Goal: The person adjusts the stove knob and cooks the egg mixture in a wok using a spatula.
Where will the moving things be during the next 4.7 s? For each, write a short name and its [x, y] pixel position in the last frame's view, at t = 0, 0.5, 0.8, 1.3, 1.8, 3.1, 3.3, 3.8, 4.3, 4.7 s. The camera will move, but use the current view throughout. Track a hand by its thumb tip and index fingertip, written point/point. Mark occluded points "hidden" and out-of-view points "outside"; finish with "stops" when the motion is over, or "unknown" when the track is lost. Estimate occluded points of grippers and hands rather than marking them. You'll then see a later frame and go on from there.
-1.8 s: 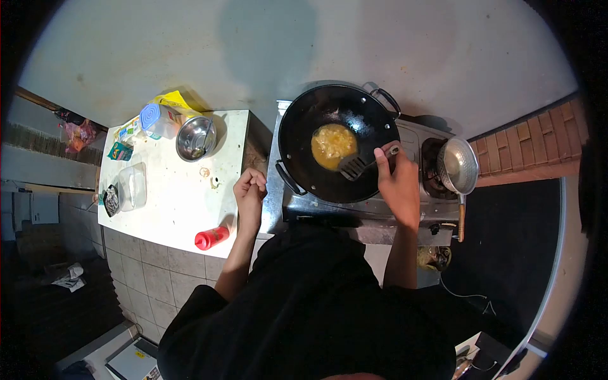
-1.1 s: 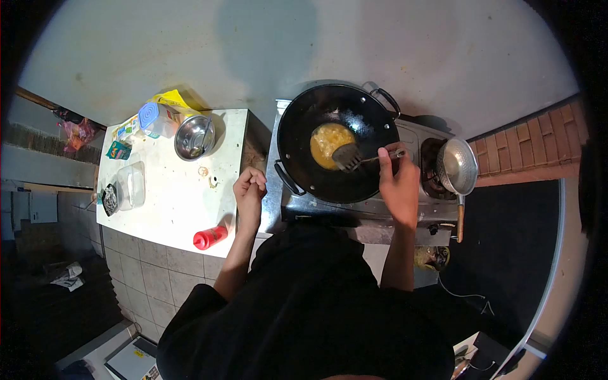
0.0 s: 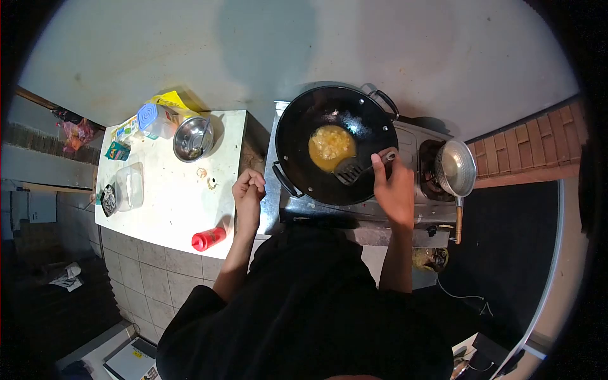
slotted spatula with grey handle: [363, 169] [362, 170] [364, 167] [365, 169] [361, 169] [363, 178] [362, 178] [360, 172] [364, 173] [379, 177]
left hand: [259, 182]/[263, 182] [259, 184]/[263, 182] [261, 183]/[266, 182] [260, 182]/[265, 182] [261, 183]/[266, 181] [264, 196]/[270, 191] [265, 195]/[271, 191] [262, 192]/[267, 188] [270, 188]/[276, 186] [288, 200]/[296, 197]

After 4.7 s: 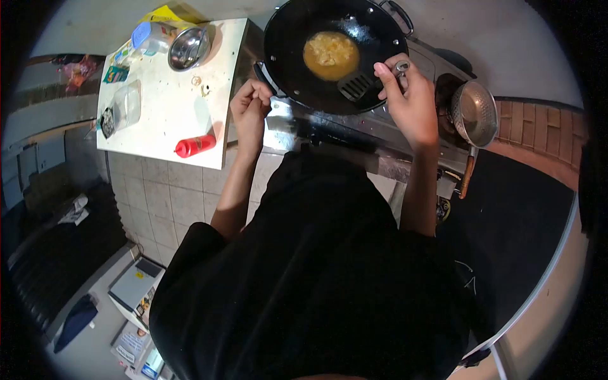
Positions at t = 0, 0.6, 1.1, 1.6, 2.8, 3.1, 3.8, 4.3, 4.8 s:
slotted spatula with grey handle: [371, 82] [397, 84] [350, 86] [376, 81] [364, 71] [360, 61] [361, 60] [358, 51] [364, 50]
left hand: [263, 99]/[269, 95] [273, 125]/[283, 118] [249, 126]/[260, 127] [263, 116]/[271, 113] [253, 89]/[258, 86] [249, 88]/[255, 83] [251, 86]/[257, 80] [249, 88]/[255, 83] [249, 89]/[254, 84]
right hand: [379, 65]/[386, 73] [407, 70]/[409, 76] [368, 79]/[372, 86] [384, 74]/[392, 79] [368, 55]/[377, 61] [364, 54]/[372, 60] [369, 58]/[374, 63] [376, 52]/[379, 56] [381, 49]/[383, 54]

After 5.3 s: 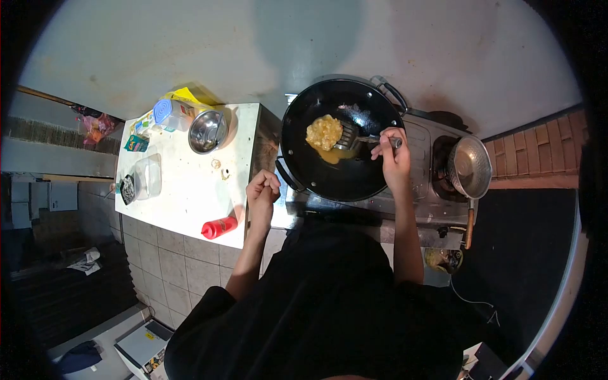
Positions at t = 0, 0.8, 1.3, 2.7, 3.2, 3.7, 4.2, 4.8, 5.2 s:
slotted spatula with grey handle: [360, 139] [389, 141] [364, 143] [372, 152] [369, 137] [385, 137] [369, 134] [372, 134] [380, 130]
right hand: [384, 136]/[382, 140] [396, 128]/[401, 129] [382, 126]/[384, 132] [378, 139]/[387, 143] [379, 130]/[383, 133] [393, 128]/[399, 129] [383, 127]/[386, 128] [385, 123]/[390, 126] [391, 113]/[395, 117]

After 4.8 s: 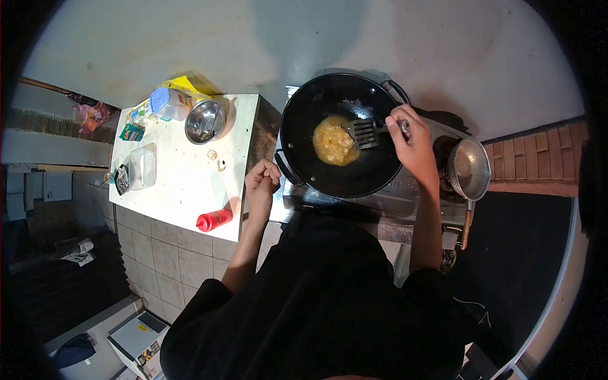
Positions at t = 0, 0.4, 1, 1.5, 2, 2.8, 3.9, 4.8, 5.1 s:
slotted spatula with grey handle: [377, 131] [385, 127] [395, 126] [390, 129] [386, 134] [384, 135] [371, 138] [383, 144] [381, 150]
left hand: [273, 179]/[279, 174] [272, 181]/[278, 176] [271, 182]/[277, 178] [273, 179]/[278, 176] [270, 181]/[276, 177] [272, 183]/[277, 179] [268, 187]/[273, 184] [269, 199]/[273, 196] [257, 199]/[261, 198]
right hand: [391, 120]/[396, 124] [397, 111]/[401, 115] [405, 108]/[408, 112] [395, 113]/[400, 118] [398, 111]/[401, 117] [395, 112]/[398, 118] [395, 120]/[393, 128] [400, 145]/[405, 141] [398, 149]/[405, 148]

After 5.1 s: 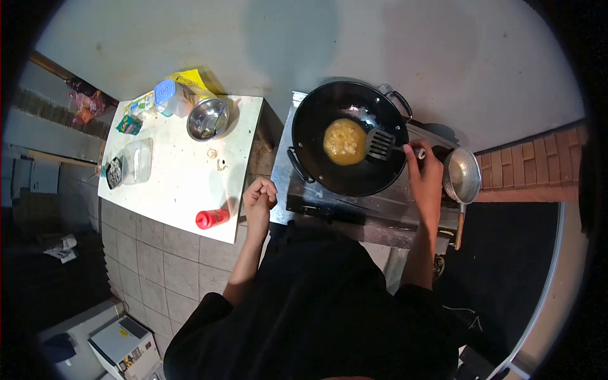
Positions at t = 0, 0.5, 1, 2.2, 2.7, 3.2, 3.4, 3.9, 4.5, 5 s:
slotted spatula with grey handle: [393, 148] [378, 179] [394, 169] [392, 161] [395, 148] [396, 135] [401, 135] [397, 140] [392, 146] [378, 149]
left hand: [269, 193]/[274, 191] [251, 191]/[259, 187] [300, 220]/[304, 213] [302, 212]/[305, 200] [276, 185]/[284, 184] [283, 180]/[288, 180] [289, 181]/[294, 178] [306, 181]/[301, 162] stops
right hand: [409, 147]/[413, 147] [417, 176]/[412, 183] [440, 180]/[432, 184] [434, 185]/[421, 178] [418, 171]/[412, 175] [407, 146]/[405, 149] [410, 138]/[410, 141] [404, 146]/[407, 144] [399, 142]/[402, 143] [395, 148]/[393, 148]

